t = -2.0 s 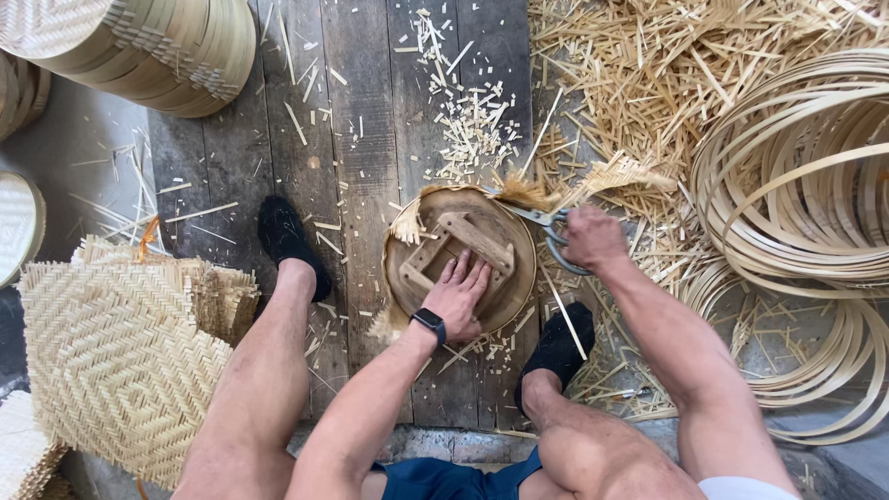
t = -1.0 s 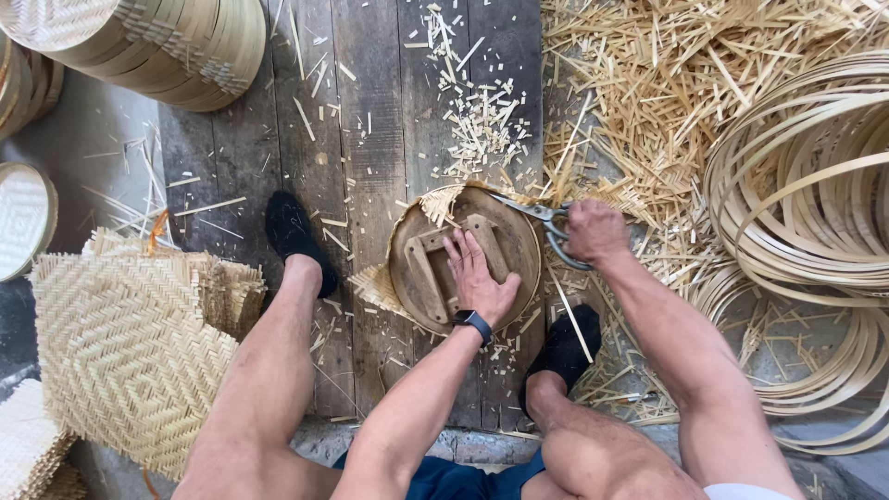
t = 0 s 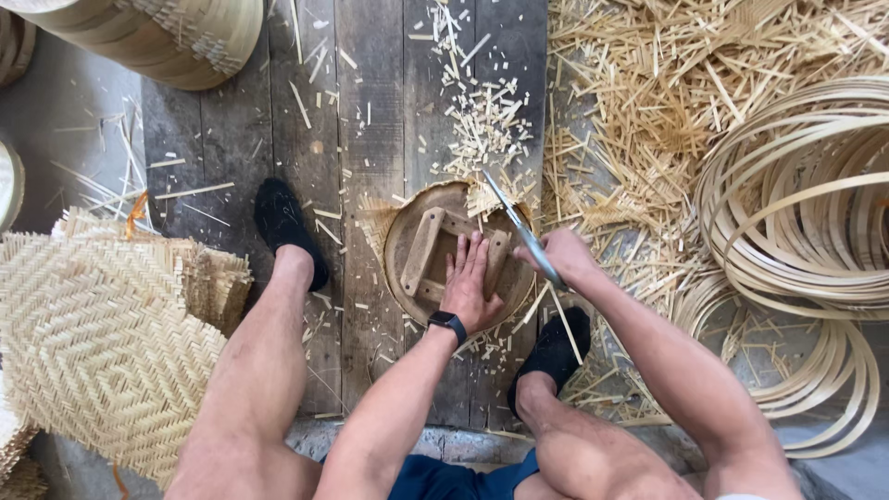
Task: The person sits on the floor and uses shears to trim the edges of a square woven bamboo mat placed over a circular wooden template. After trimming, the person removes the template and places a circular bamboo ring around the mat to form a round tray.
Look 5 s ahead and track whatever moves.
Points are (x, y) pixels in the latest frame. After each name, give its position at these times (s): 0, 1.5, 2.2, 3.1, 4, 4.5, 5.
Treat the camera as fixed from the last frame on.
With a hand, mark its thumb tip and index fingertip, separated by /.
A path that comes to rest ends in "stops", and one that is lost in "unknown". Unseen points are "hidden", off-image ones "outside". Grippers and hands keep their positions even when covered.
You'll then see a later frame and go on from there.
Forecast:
metal shears: (525, 233) (574, 235) (556, 216) (550, 202) (546, 209) (558, 211) (547, 202)
left hand: (498, 300)/(482, 238) (506, 283)/(490, 224) (482, 297)/(495, 237) (458, 302)/(501, 264) (494, 296)/(487, 237) (471, 308)/(493, 252) (456, 305)/(491, 264)
right hand: (517, 250)/(536, 266) (575, 244)/(600, 243) (572, 217)/(585, 221) (574, 210)/(585, 202) (562, 203)/(578, 207) (564, 215)/(591, 222) (560, 211)/(583, 215)

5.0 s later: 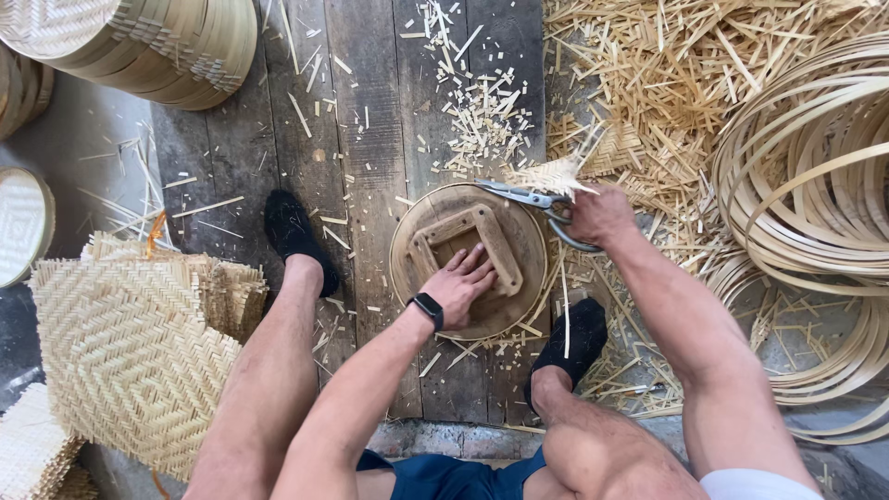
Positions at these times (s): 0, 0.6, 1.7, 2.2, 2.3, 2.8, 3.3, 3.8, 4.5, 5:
metal shears: (547, 203) (652, 183) stops
round wooden template with square handle: (467, 260) (476, 258) (469, 267) (474, 264) (477, 253) (474, 232) (469, 218) (549, 275) (553, 285) (525, 261)
round woven bamboo tray: (467, 260) (478, 254) (467, 266) (466, 265) (470, 255) (470, 234) (436, 218) (423, 202) outside outside
square woven bamboo mat: (131, 361) (131, 361) (131, 361) (131, 361) (131, 361) (131, 361) (131, 361) (131, 361) (131, 361) (119, 379)
left hand: (462, 311)/(494, 268) (489, 191)/(480, 181) (412, 228)/(405, 229) (409, 292)/(411, 303) (411, 286)/(414, 297) (460, 311)/(456, 314) (432, 275)/(411, 270) (363, 230)/(377, 214) (401, 159)/(374, 128) (256, 395)/(180, 382)
right hand: (562, 211)/(587, 213) (602, 228)/(622, 219) (537, 288)/(543, 287) (538, 288)/(549, 276) (543, 280)/(549, 268) (544, 269)/(547, 268) (493, 229)/(495, 206) (600, 267)/(567, 239) (606, 263)/(573, 244) (607, 268)/(576, 245)

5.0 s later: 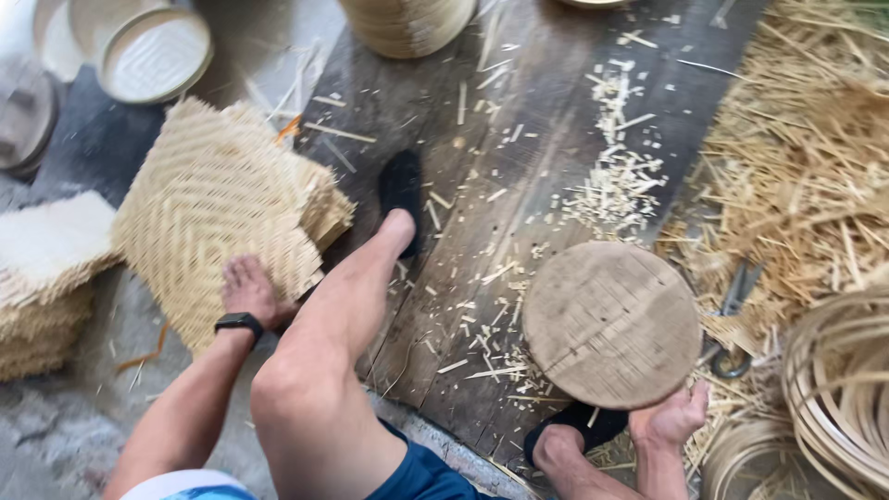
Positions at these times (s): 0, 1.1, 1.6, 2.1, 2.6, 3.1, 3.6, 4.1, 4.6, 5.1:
round wooden template with square handle: (611, 325) hidden hidden (561, 265) hidden hidden hidden hidden hidden hidden
square woven bamboo mat: (211, 222) (570, 265) (572, 272) (616, 302) (569, 268) (545, 255) (560, 269) stops
thin bamboo ring: hidden hidden hidden hidden hidden outside outside (723, 333) (622, 287) (580, 269)
left hand: (296, 304)/(243, 255) (526, 283)/(512, 253) (490, 256)/(479, 250) (575, 357)/(576, 354) (489, 254)/(481, 242) (478, 241)/(467, 229) (504, 221)/(473, 184) (571, 214)/(593, 243) (503, 208)/(502, 238) (483, 215)/(487, 227)
right hand: (694, 371)/(666, 337) (639, 323)/(647, 319) (573, 323)/(603, 287) (549, 320)/(570, 282) (547, 319)/(568, 280) (876, 444)/outside (881, 417)/(869, 418) outside (788, 334)/(732, 333) (687, 317)/(692, 309)

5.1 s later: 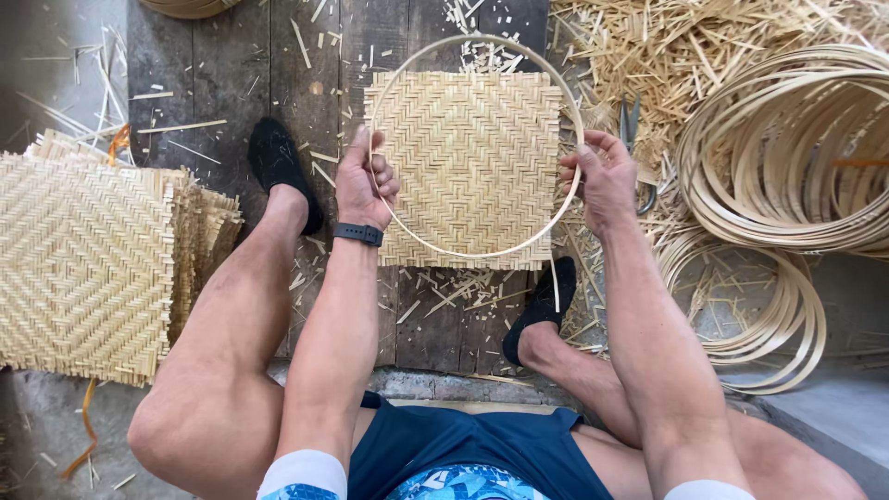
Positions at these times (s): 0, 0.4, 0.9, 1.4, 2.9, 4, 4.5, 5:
square woven bamboo mat: (463, 169) (463, 169) (463, 169) (463, 169) (467, 143) (462, 172) (461, 161) (463, 168)
thin bamboo ring: (475, 146) (459, 158) (460, 155) (458, 159) (463, 154) (461, 179) stops
left hand: (361, 134)/(370, 145) (372, 173)/(364, 151) (380, 179)/(373, 165) (380, 182)/(373, 168) (453, 75)/(453, 70) (451, 91)/(442, 107) (382, 121)/(389, 145) (380, 132)/(390, 158)
right hand: (581, 145)/(583, 137) (544, 167)/(547, 150) (543, 158)/(544, 155) (540, 159)/(543, 154) (429, 234)/(435, 189) (518, 106)/(518, 143) (394, 94)/(420, 104) (413, 151)/(423, 104)

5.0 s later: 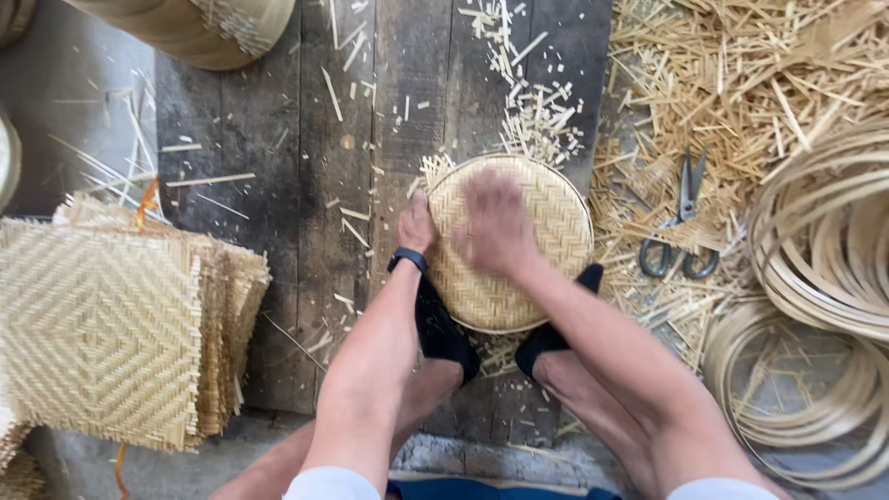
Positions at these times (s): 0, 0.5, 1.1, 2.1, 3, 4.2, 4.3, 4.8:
metal shears: (685, 217) (685, 217) (685, 217) (685, 217) (685, 226) (595, 260) (600, 258) (610, 256)
round wooden template with square handle: hidden hidden hidden (493, 267) (516, 284) (501, 266) stops
square woven bamboo mat: (506, 244) (502, 243) (476, 253) (494, 266) (516, 284) (500, 265) stops
thin bamboo ring: (506, 244) (501, 231) (476, 254) (494, 270) (516, 286) (501, 266) stops
left hand: (417, 189)/(427, 208) (415, 199)/(395, 201) (384, 235)/(390, 235) (474, 261)/(420, 244) (548, 274)/(492, 241) (542, 297)/(531, 234) (543, 297)/(532, 234) (527, 314)/(541, 253)
right hand: (453, 230)/(465, 179) (475, 335)/(465, 303) (576, 262)/(580, 253) (523, 261)/(547, 215) (662, 266)/(693, 256) (605, 281)/(626, 281) (617, 279)/(630, 282) (620, 268)/(639, 273)

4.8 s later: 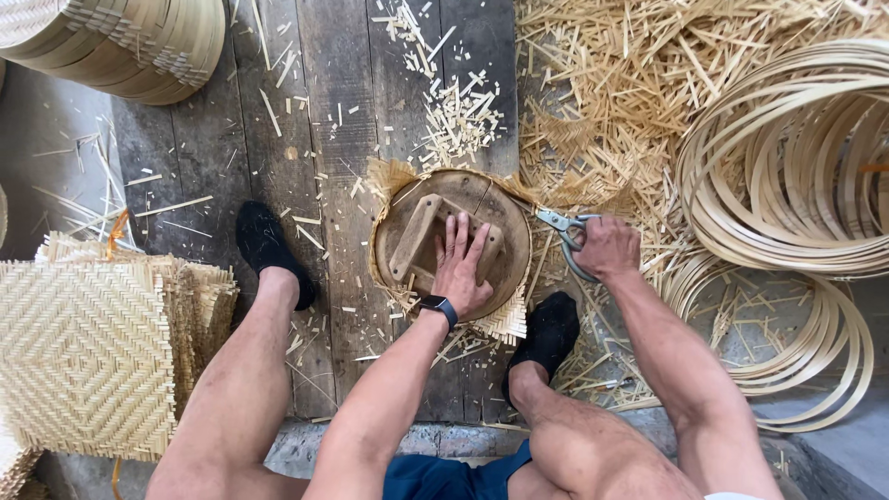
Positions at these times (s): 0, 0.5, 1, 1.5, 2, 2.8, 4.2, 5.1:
metal shears: (564, 226) (549, 214) (528, 206) (525, 206) (532, 211) (544, 219) (545, 216) (518, 203)
left hand: (485, 285)/(484, 223) (469, 296)/(491, 238) (449, 300)/(490, 254) (495, 268)/(450, 226) (488, 289)/(460, 230) (446, 313)/(465, 254) (466, 302)/(475, 240) (494, 277)/(453, 229)
right hand: (573, 235)/(592, 238) (552, 221)/(578, 212) (553, 228)/(564, 205) (547, 210)/(556, 197) (534, 222)/(558, 202) (557, 226)/(579, 220) (549, 217)/(577, 222) (543, 210)/(556, 205)

